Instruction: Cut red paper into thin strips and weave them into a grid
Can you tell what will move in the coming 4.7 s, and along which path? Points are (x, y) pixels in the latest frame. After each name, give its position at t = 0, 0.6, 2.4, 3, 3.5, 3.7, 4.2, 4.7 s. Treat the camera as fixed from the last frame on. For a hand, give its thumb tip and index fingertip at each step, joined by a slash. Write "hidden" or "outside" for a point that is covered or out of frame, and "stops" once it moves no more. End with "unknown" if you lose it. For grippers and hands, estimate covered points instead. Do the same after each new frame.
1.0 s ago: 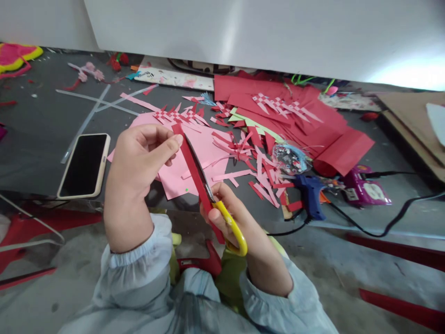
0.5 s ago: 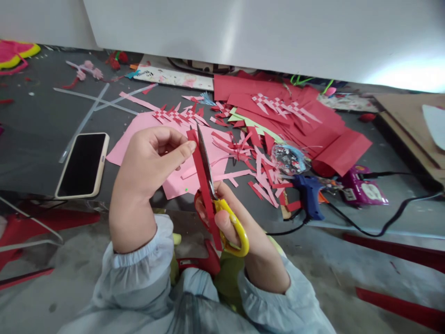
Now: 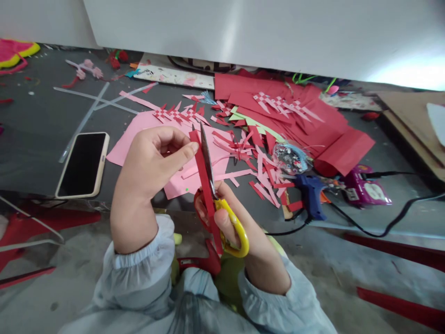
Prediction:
folded red paper strip: (207, 190) (206, 190) (208, 191) (213, 196) stops
left hand: (202, 149)/(191, 157) (202, 149)/(192, 157) (202, 150)/(192, 157) (204, 154)/(199, 159) (204, 157)/(202, 162) stops

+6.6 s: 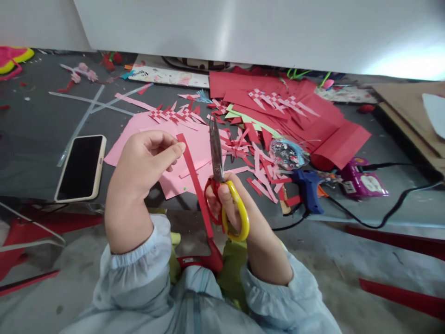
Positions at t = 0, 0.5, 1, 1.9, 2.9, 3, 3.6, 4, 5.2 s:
scissors with yellow and red handles: (219, 178) (237, 177) (277, 182) (390, 201) (399, 181) (386, 179) (281, 175) (261, 175) (34, 60)
folded red paper strip: (197, 184) (187, 184) (178, 158) (188, 166) stops
thin red paper offcut: hidden hidden (256, 221) (256, 202) (200, 166) (195, 166) (222, 163) hidden (199, 189)
left hand: (186, 150)/(181, 157) (172, 151)/(173, 155) (155, 129)/(157, 137) (252, 220)/(248, 222) (188, 181)/(182, 188) (184, 173)/(179, 177) (251, 206)/(238, 194) (234, 192)/(226, 194) (58, 85)/(57, 86)
right hand: (218, 185)/(216, 189) (242, 173)/(230, 198) (283, 169)/(252, 187) (366, 137)/(298, 167) (351, 152)/(297, 159) (327, 154)/(296, 158) (237, 157)/(259, 154) (225, 163)/(247, 153) (230, 159)/(232, 154)

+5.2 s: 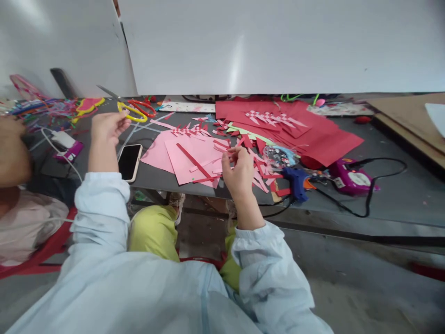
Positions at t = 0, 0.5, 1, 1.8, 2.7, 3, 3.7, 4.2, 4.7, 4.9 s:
scissors with yellow and red handles: (125, 105) (106, 114) (109, 125) stops
folded red paper strip: (195, 162) (195, 162) (195, 162) (199, 163) (189, 144) (187, 142) (189, 137) (191, 147) (192, 157) (193, 158)
left hand: (126, 115)/(127, 115) (119, 94)/(117, 95) (121, 106)/(120, 108) (184, 144)/(188, 148) (200, 150)/(197, 162) (201, 147)/(199, 156) (199, 147)/(199, 153) (192, 143)/(193, 153) (182, 141)/(181, 148) (178, 140)/(178, 147)
right hand: (225, 154)/(227, 152) (224, 152)/(227, 149) (224, 151)/(228, 148) (212, 167)/(213, 169) (206, 163)/(207, 166) (204, 160)/(206, 164) (207, 163)/(207, 159) (204, 171)/(206, 160) (207, 179)/(209, 175) (209, 182)/(212, 177)

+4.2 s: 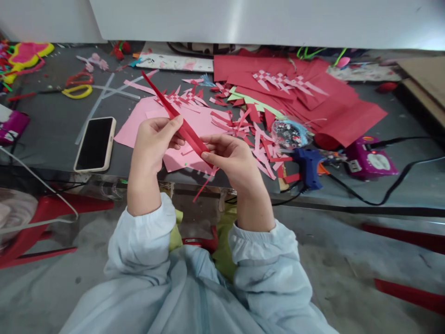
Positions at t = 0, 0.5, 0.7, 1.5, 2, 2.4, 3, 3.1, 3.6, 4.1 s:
folded red paper strip: (179, 122) (183, 139) (184, 140) (184, 117) (158, 93) (151, 71) (148, 88) (145, 90) (144, 92) (156, 95)
bunch of curved red paper scraps: hidden hidden hidden (224, 120) (224, 120) (224, 120) (228, 119) (227, 120) (222, 125) (224, 131)
left hand: (181, 116)/(182, 131) (166, 113)/(166, 124) (160, 112)/(160, 122) (135, 100)/(138, 107) (123, 99)/(122, 96) (129, 99)/(121, 89) (125, 124)/(110, 108) (123, 126)/(107, 112) (127, 134)/(115, 118) (137, 132)/(127, 117)
right hand: (199, 158)/(201, 142) (202, 168)/(204, 161) (205, 172)/(207, 164) (236, 146)/(240, 139) (207, 161)/(205, 165) (217, 143)/(215, 147) (242, 129)/(241, 130) (250, 127)/(245, 129) (237, 132)/(233, 135) (238, 140)/(240, 122)

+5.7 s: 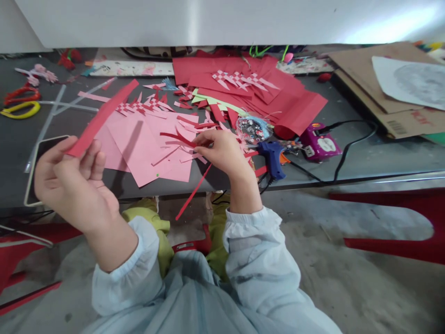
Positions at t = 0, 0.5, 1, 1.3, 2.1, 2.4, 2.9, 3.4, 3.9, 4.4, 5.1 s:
folded red paper strip: (104, 113) (108, 116) (159, 121) (187, 105) (166, 179) (170, 191) (184, 202) (178, 187) (186, 181) (169, 170) (146, 162)
bunch of curved red paper scraps: (183, 140) (177, 155) (184, 139) stops
left hand: (81, 166)/(73, 142) (84, 164)/(78, 143) (137, 150)/(139, 144) (169, 162)/(167, 154) (153, 151)/(147, 153) (164, 162)/(158, 161) (178, 171)/(170, 171) (167, 156)/(160, 159) (160, 154)/(152, 159) (131, 144)/(123, 158) (91, 147)/(89, 159)
right hand: (196, 151)/(191, 147) (188, 156)/(187, 159) (190, 144)/(182, 134) (183, 124)/(182, 135) (171, 195)/(181, 194) (164, 183)/(169, 179) (169, 164)/(173, 160) (166, 169)/(172, 163) (168, 169)/(170, 161) (180, 180)/(174, 168) (191, 173)/(185, 154)

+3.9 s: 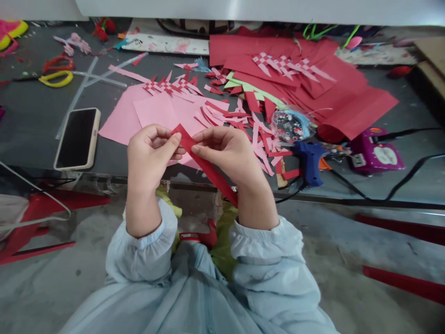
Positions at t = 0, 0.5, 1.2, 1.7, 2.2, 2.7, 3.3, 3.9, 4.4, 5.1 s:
folded red paper strip: (207, 168) (190, 153) (168, 141) (166, 136) (166, 135) (171, 135) (194, 158) (197, 148) (180, 143) (185, 159)
left hand: (184, 134)/(175, 139) (156, 119)/(146, 133) (116, 117)/(113, 129) (108, 121)/(105, 129) (110, 120)/(109, 129) (123, 121)/(118, 127) (172, 144)/(167, 142) (180, 143)/(180, 144) (178, 136)/(178, 143) (172, 135)/(172, 136)
right hand: (190, 151)/(192, 144) (200, 165)/(196, 153) (214, 160)/(210, 138) (224, 142)/(217, 133) (217, 151)/(218, 131) (224, 145)/(222, 136) (191, 144)/(189, 140) (189, 142)/(182, 140) (192, 145)/(175, 139) (178, 146)/(177, 148)

